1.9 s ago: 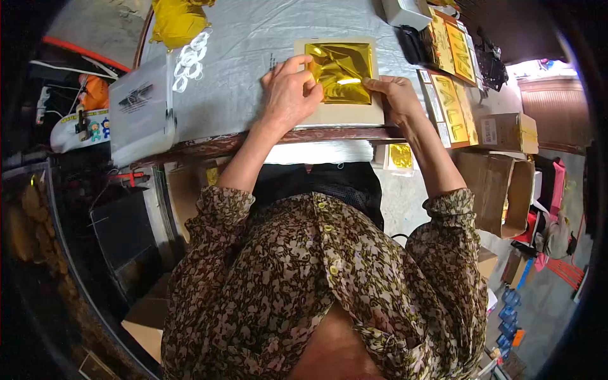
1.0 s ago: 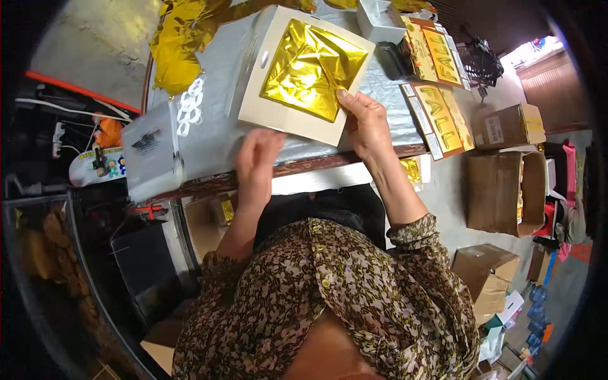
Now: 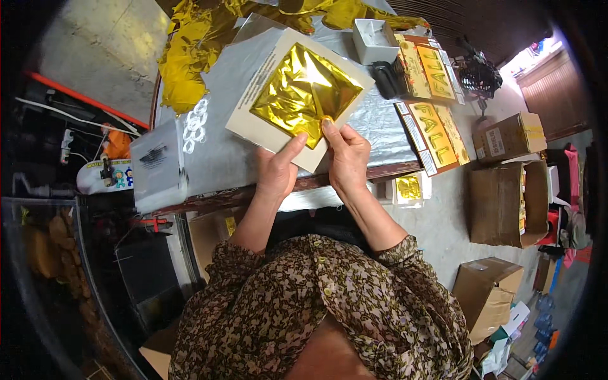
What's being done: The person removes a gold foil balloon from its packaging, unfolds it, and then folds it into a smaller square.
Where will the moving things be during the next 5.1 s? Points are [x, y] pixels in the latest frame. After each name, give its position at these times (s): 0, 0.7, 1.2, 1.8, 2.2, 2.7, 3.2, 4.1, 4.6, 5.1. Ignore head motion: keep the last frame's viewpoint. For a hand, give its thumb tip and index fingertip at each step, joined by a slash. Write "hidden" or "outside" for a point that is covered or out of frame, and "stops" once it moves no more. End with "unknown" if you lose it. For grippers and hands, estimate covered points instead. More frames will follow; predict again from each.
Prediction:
gold foil balloon: [306, 95] [296, 97] [297, 110] [304, 110] [293, 105] [294, 107] [289, 106] [283, 103] [291, 106] [302, 125]
beige cardboard backing card: [300, 99] [291, 103] [294, 114] [298, 110] [292, 105] [294, 110] [289, 110] [281, 105] [289, 106] [304, 124]
clear plastic packaging bag: [291, 85] [281, 92] [284, 104] [294, 105] [290, 103] [294, 105] [289, 107] [283, 102] [290, 105] [305, 125]
left hand: [301, 137]/[285, 109] [302, 147]/[292, 120] [292, 160]/[283, 128] [299, 161]/[299, 143] [283, 150]/[285, 140] [277, 152]/[280, 144] [271, 152]/[278, 146] [269, 152]/[273, 142] [280, 153]/[285, 144] [228, 122]/[239, 126]
right hand: [325, 123]/[321, 124] [317, 125]/[312, 124] [356, 110]/[345, 103] [362, 111]/[352, 99] [351, 117]/[343, 109] [336, 128]/[334, 130] [340, 140]/[334, 139] [334, 134]/[328, 135] [320, 137]/[313, 135] [343, 132]/[336, 132]

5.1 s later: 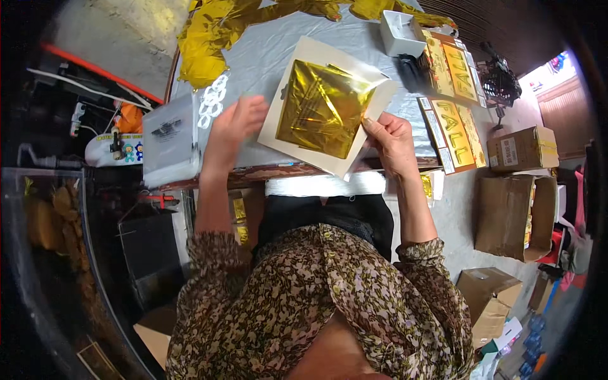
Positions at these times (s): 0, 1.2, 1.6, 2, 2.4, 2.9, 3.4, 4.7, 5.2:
gold foil balloon: [324, 108] [329, 121] [334, 126] [330, 129] [326, 131] [328, 130] [338, 123] [330, 106] [335, 105]
beige cardboard backing card: [326, 107] [330, 121] [333, 123] [330, 128] [325, 130] [326, 129] [336, 120] [328, 105] [330, 101]
clear plastic packaging bag: [327, 108] [330, 122] [331, 124] [329, 130] [326, 131] [327, 131] [338, 122] [330, 106] [332, 102]
left hand: [248, 98]/[259, 103] [275, 98]/[276, 89] [280, 105]/[277, 74] [279, 112]/[283, 83] [278, 103]/[276, 82] [281, 105]/[296, 102] [288, 107]/[298, 110] [284, 123]/[300, 122] [286, 125]/[305, 124]
right hand: [365, 119]/[358, 118] [374, 117]/[363, 116] [377, 119]/[366, 116] [379, 115]/[366, 114] [375, 117]/[366, 120] [375, 114]/[369, 116] [382, 109]/[377, 107] [378, 128]/[368, 130] [376, 127]/[371, 126]

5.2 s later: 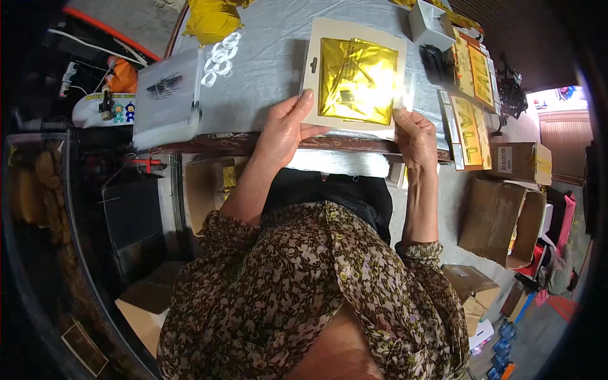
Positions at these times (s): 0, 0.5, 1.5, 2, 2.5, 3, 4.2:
gold foil balloon: [358, 81] [353, 82] [337, 72] [340, 89] [342, 97] [344, 112] [350, 122]
beige cardboard backing card: [354, 76] [351, 82] [334, 70] [337, 79] [337, 86] [340, 99] [344, 109]
clear plastic packaging bag: [356, 77] [354, 82] [336, 71] [339, 79] [339, 85] [340, 99] [344, 109]
left hand: [305, 91]/[324, 95] [292, 71]/[311, 73] [315, 70]/[319, 63] [319, 91]/[321, 72] [323, 101]/[323, 82] [327, 114]/[328, 97] [341, 117]/[339, 103]
right hand: [396, 111]/[390, 109] [395, 107]/[392, 106] [391, 94]/[386, 88] [397, 83]/[396, 69] [391, 80]/[395, 64] [382, 86]/[375, 65] [378, 94]/[374, 90]

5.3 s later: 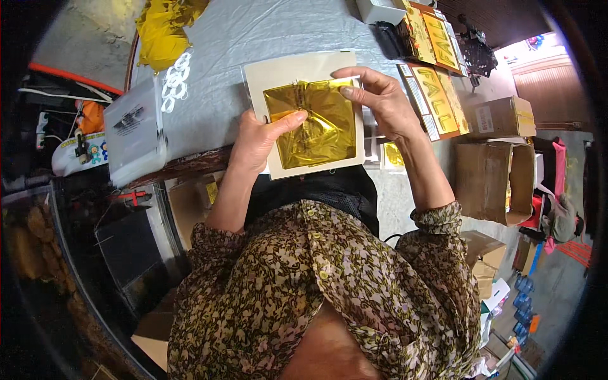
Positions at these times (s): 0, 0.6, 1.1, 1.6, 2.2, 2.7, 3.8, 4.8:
gold foil balloon: [312, 123] [311, 127] [319, 134] [325, 135] [317, 137] [313, 133] [316, 112] [293, 85]
beige cardboard backing card: [304, 113] [304, 117] [312, 122] [318, 124] [311, 126] [307, 122] [313, 106] [291, 83]
clear plastic packaging bag: [304, 113] [304, 117] [312, 122] [318, 124] [312, 126] [309, 122] [315, 106] [293, 83]
left hand: [302, 116]/[298, 102] [302, 120]/[299, 104] [309, 126]/[305, 110] [315, 125]/[311, 108] [303, 116]/[301, 106] [298, 111]/[296, 101] [286, 114]/[294, 111] [265, 92]/[276, 86]
right hand: [342, 93]/[334, 80] [343, 91]/[341, 88] [345, 124]/[327, 98] [345, 105]/[334, 103] [339, 100]/[331, 99] [350, 98]/[343, 87] [353, 87]/[350, 93] [335, 91]/[337, 101]

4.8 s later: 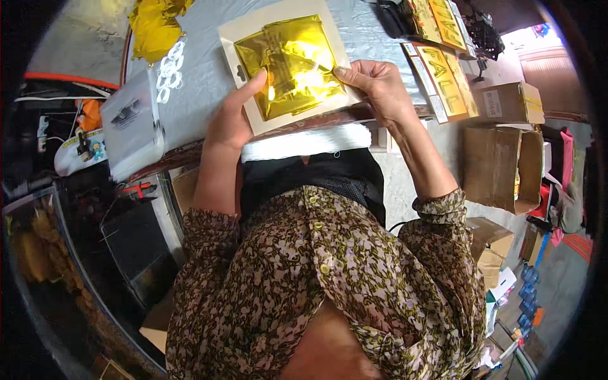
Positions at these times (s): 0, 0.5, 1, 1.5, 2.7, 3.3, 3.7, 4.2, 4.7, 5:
gold foil balloon: [290, 66] [289, 62] [288, 64] [295, 69] [264, 58] [299, 48] [322, 47] [277, 46] [280, 49] [276, 27]
beige cardboard backing card: [288, 65] [283, 55] [278, 56] [285, 62] [242, 51] [280, 41] [310, 40] [267, 41] [266, 43] [272, 21]
clear plastic packaging bag: [290, 65] [286, 55] [281, 56] [288, 63] [248, 52] [218, 60] [157, 37] stops
left hand: [260, 75]/[273, 68] [272, 77]/[272, 63] [272, 78]/[272, 64] [275, 83]/[277, 68] [216, 67]/[223, 56] [202, 50]/[221, 47] [137, 29]/[146, 30] [246, 43]/[232, 44] [267, 45]/[248, 29] [260, 27]/[248, 24]
right hand: [335, 70]/[338, 81] [348, 63]/[351, 42] [348, 67]/[343, 52] [369, 41]/[344, 59] [296, 46]/[294, 40] [326, 38]/[325, 39] [347, 36]/[350, 43] [296, 32]/[305, 44] [297, 57]/[299, 66] [293, 43]/[291, 49]

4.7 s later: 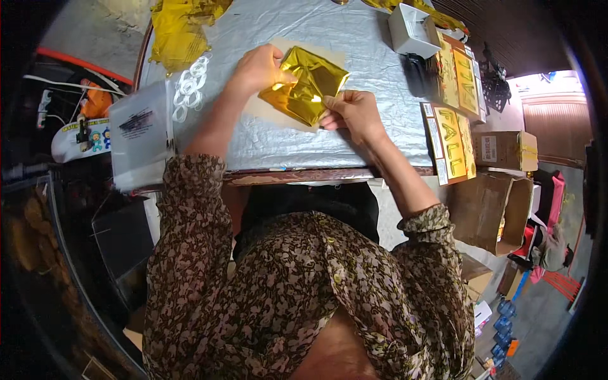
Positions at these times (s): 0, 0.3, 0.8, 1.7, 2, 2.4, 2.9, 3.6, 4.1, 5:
gold foil balloon: [304, 85] [304, 60] [308, 74] [314, 107] [312, 94] [314, 97] stops
beige cardboard backing card: [296, 84] [304, 59] [300, 29] stops
left hand: [292, 78]/[274, 55] [286, 55]/[275, 49] [293, 65]/[294, 51] [266, 98]/[269, 72] [262, 61]/[263, 45] [287, 89]/[274, 80] [285, 92]/[274, 90] [286, 92]/[279, 85] [287, 97]/[282, 86] [302, 102]/[303, 95]
right hand: [321, 99]/[321, 107] [319, 83]/[316, 89] [350, 103]/[350, 88] [355, 126]/[342, 113] [355, 104]/[345, 89] [355, 95]/[351, 89] [343, 79]/[345, 71] [344, 76]/[343, 79] [339, 76]/[342, 81] [334, 78]/[343, 78]

